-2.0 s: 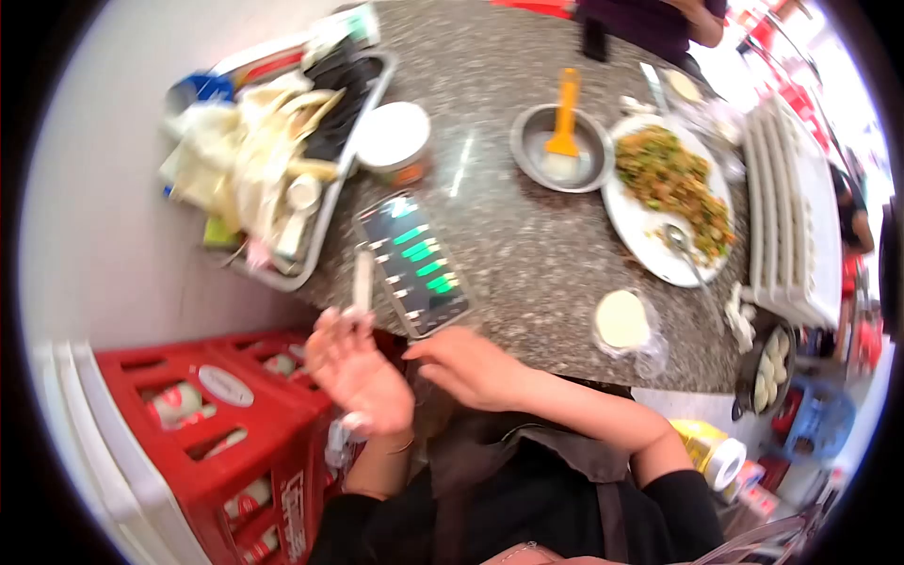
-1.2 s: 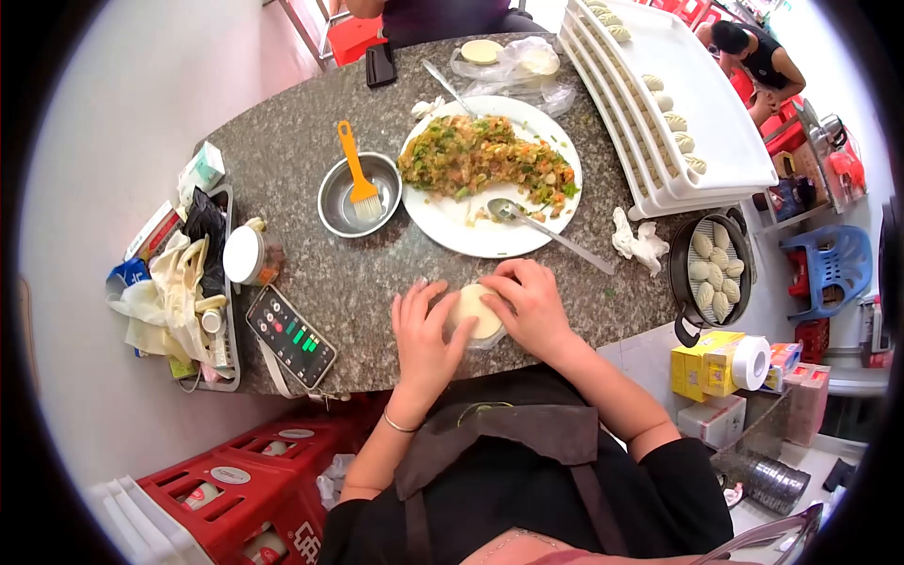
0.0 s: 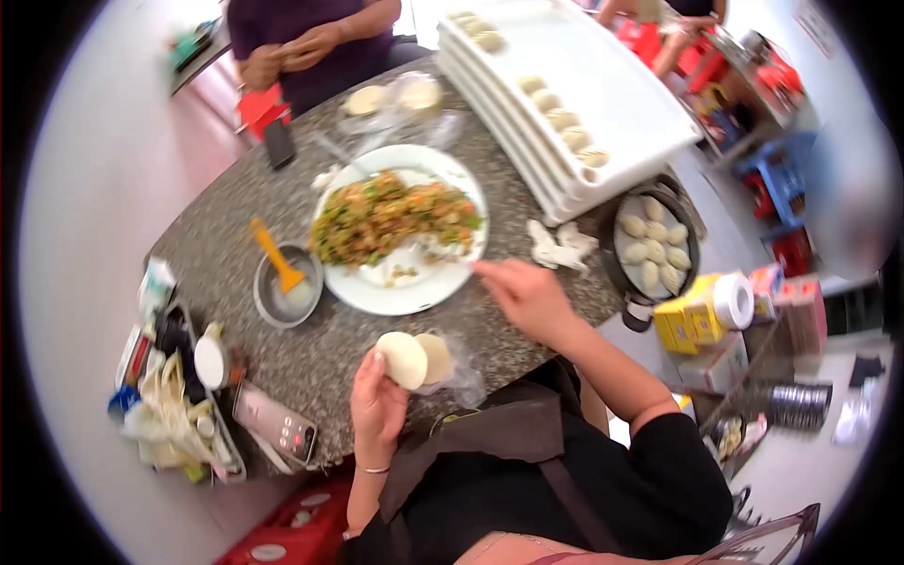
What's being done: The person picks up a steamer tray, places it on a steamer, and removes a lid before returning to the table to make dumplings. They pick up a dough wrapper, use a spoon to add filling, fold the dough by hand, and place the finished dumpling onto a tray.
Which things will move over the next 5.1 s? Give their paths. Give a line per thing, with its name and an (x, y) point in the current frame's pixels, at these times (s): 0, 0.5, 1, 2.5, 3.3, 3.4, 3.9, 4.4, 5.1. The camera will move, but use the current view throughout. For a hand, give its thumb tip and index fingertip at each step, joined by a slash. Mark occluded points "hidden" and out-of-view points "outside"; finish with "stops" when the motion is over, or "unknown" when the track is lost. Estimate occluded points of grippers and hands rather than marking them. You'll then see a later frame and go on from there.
metal spoon: (455, 260) (433, 262) (470, 275) stops
round dough wrapper / pleated dumpling: (401, 360) (418, 363) (431, 364) stops
steamer tray with dumplings around a dough rose: (730, 438) (730, 438) (730, 438) (741, 426) (759, 313) (745, 297) (668, 250) (664, 239) (674, 246)
steamer tray with dumplings on a white liner: (651, 246) (651, 246) (651, 246) (651, 246) (651, 246) (651, 246) (651, 246) (651, 246) (623, 294)
left hand: (375, 356)/(388, 341) (409, 365)/(411, 355) (448, 377)/(434, 350) (674, 334)/(673, 314) (642, 328)/(630, 303) (638, 323)/(631, 302) (629, 310)/(629, 301) (649, 324)/(633, 301) (636, 322)/(629, 304)
right hand: (490, 284)/(477, 265) (477, 284)/(461, 265) (670, 395)/(676, 379) (737, 451)/(735, 452) (783, 339)/(779, 346) (776, 320)/(773, 328) (724, 262)/(720, 271) (718, 257)/(714, 266) (699, 184)/(681, 191)

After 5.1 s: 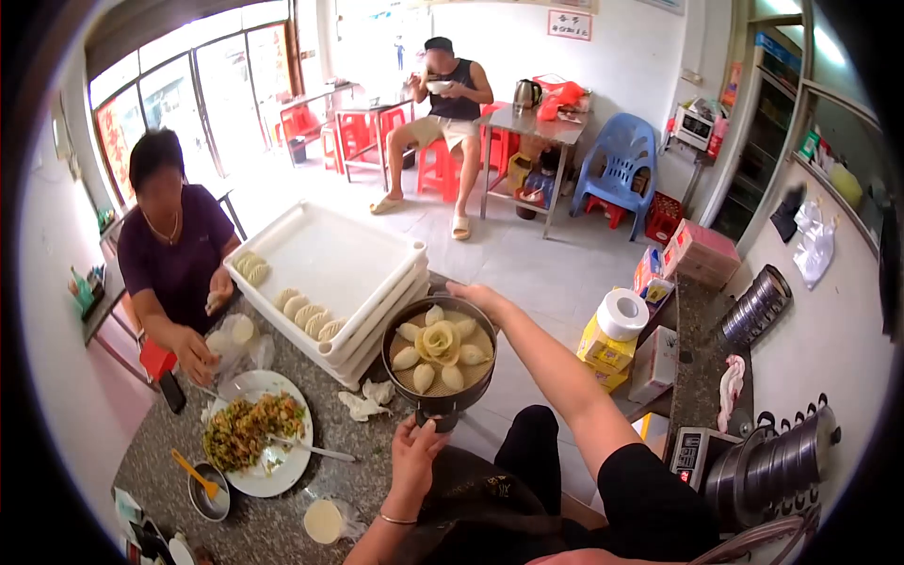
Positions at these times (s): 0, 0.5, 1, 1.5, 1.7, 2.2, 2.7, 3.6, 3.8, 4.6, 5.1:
steamer tray with dumplings around a dough rose: (441, 349) (515, 383) (612, 394) (639, 372) (649, 367) (698, 373) (708, 387) stops
steamer tray with dumplings on a white liner: (444, 405) (497, 434) (569, 437) (608, 413) (617, 411) (660, 399) hidden hidden hidden hidden hidden
stack of metal steamer trays with glass lid: (788, 463) (788, 463) (788, 463) (788, 463) (788, 463) (788, 463) (788, 463) (784, 481) (783, 481) (820, 412) (755, 335)
left hand: (431, 424)/(426, 414) (473, 452)/(478, 448) (571, 444)/(574, 437) (610, 388)/(609, 391) (625, 372)/(622, 375) (680, 344)/(675, 341) (702, 345)/(696, 343) (801, 412)/(785, 423) (799, 415)/(787, 426) (811, 359)/(802, 369) (747, 291)/(744, 298)
right hand: (447, 285)/(443, 299) (554, 321)/(544, 335) (654, 350)/(651, 347) (682, 347)/(674, 356) (690, 355)/(682, 362) (730, 390)/(723, 390) (725, 414)/(721, 414) (781, 525)/(775, 526) (779, 523)/(773, 523) (819, 444)/(813, 448) (766, 370)/(762, 370)

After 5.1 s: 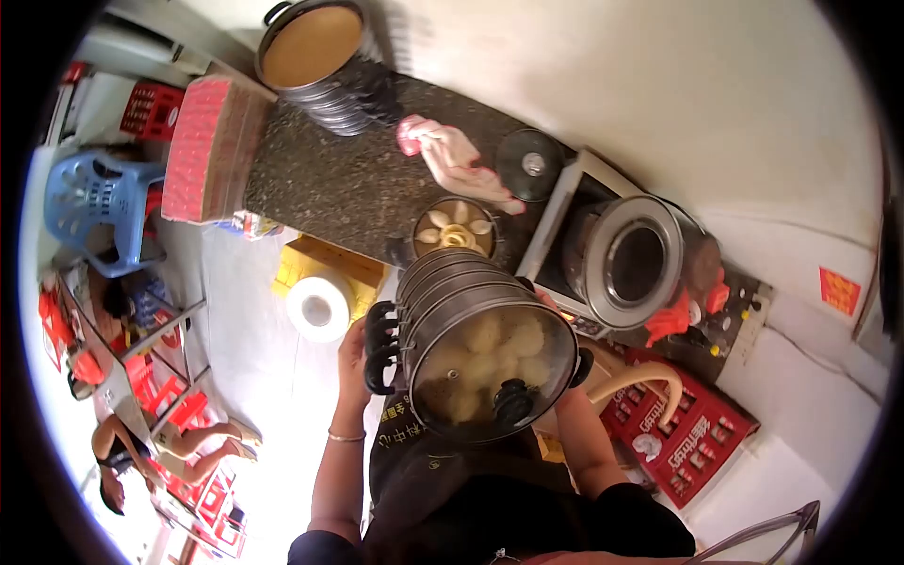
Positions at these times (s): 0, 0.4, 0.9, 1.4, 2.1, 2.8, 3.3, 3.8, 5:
steamer tray with dumplings around a dough rose: (455, 234) (455, 234) hidden hidden (447, 218) hidden hidden hidden hidden
stack of metal steamer trays with glass lid: (480, 346) (467, 278) (466, 260) (463, 259) (461, 282) (490, 354) (687, 287) (693, 278) (697, 292)
left hand: (381, 336)/(380, 314) (393, 279)/(394, 266) (394, 273)/(391, 261) (385, 270)/(384, 254) (387, 269)/(398, 260) (377, 346)/(380, 325) (605, 246)/(584, 234) (635, 234)/(613, 223) (419, 447)/(412, 433)
right hand: (533, 296)/(524, 290) (523, 255)/(516, 245) (514, 245)/(510, 236) (510, 237)/(506, 227) (508, 241)/(502, 228) (571, 294)/(558, 279) (728, 317)/(712, 300) (719, 309)/(704, 293) (442, 420)/(441, 413)

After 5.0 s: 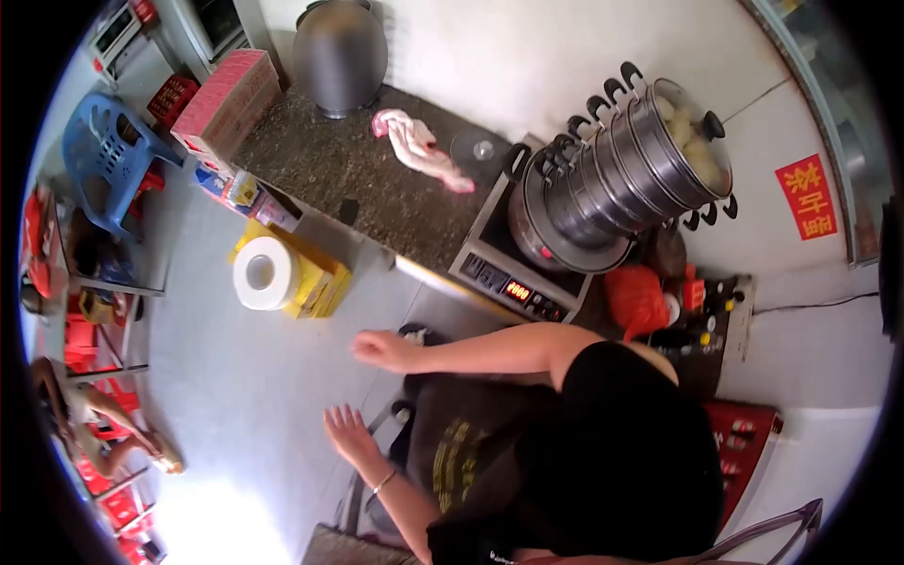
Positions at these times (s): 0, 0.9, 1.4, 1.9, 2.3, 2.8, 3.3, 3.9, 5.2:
left hand: (326, 420)/(323, 409) (513, 533)/(497, 525) outside outside outside outside outside outside outside
right hand: (356, 355)/(357, 351) (449, 451)/(436, 453) (473, 515)/(463, 515) outside outside outside outside outside outside

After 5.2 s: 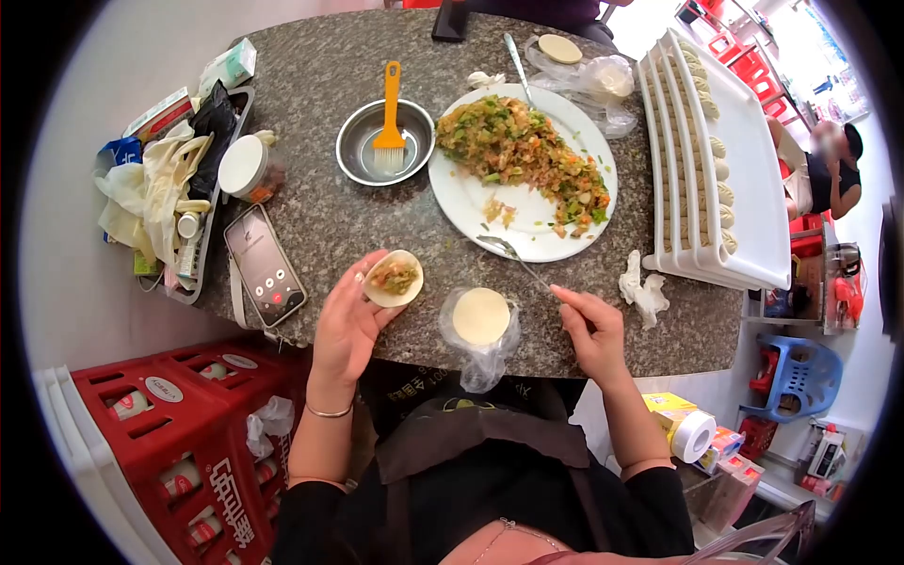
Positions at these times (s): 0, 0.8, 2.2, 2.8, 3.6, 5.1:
metal spoon: (523, 263) (561, 227) hidden hidden hidden hidden
round dough wrapper / pleated dumpling: (393, 278) (495, 194) (569, 191) (559, 194) (571, 202) (565, 209)
left hand: (358, 274)/(385, 252) (495, 226)/(492, 174) (532, 207)/(534, 188) (523, 206)/(527, 191) (527, 212)/(529, 196) (527, 213)/(529, 197)
right hand: (562, 308)/(553, 286) (593, 281)/(593, 257) (556, 199)/(556, 191) (548, 206)/(554, 200) (558, 205)/(560, 202) (550, 205)/(554, 200)

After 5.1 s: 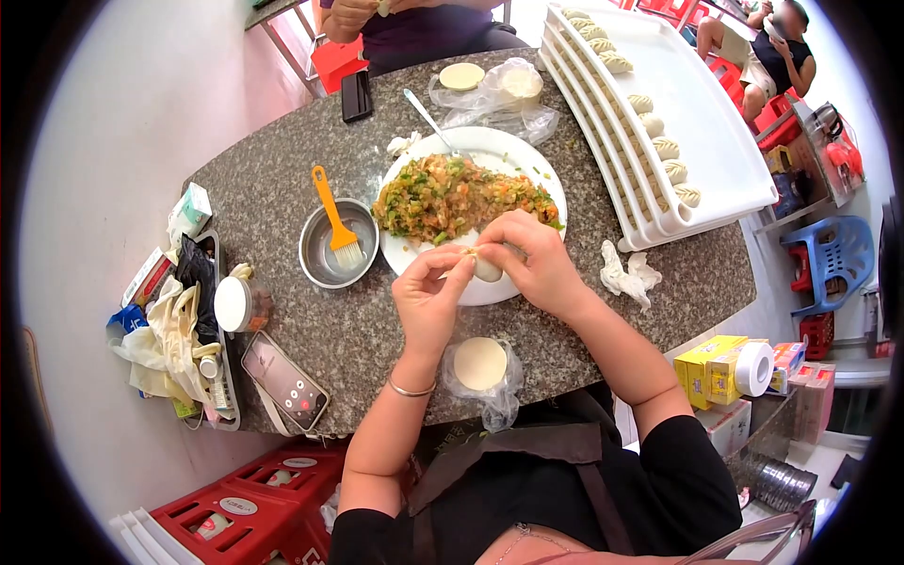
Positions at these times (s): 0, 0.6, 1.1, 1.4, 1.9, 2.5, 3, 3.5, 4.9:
metal spoon: hidden hidden hidden hidden hidden (542, 267) (542, 267) (542, 267) (560, 239)
round dough wrapper / pleated dumpling: (483, 264) (490, 266) (477, 264) (470, 266) (484, 257) (543, 224) (627, 82) hidden (637, 107)
round dough wrapper: (480, 363) (480, 363) (480, 363) (480, 363) (480, 363) (480, 363) (480, 363) (484, 365) (440, 342)
left hand: (470, 267)/(466, 252) (475, 268)/(475, 254) (462, 262)/(464, 249) (459, 261)/(458, 249) (456, 258)/(477, 239) (483, 299)/(495, 258) (465, 374)/(458, 355) (472, 371)/(457, 356) (413, 354)/(429, 331)
right hand: (486, 252)/(489, 245) (488, 250)/(492, 245) (481, 250)/(483, 243) (473, 259)/(480, 250) (495, 235)/(491, 234) (542, 260)/(532, 214) (639, 87)/(628, 78) (491, 366)/(485, 348) (583, 288)/(576, 263)

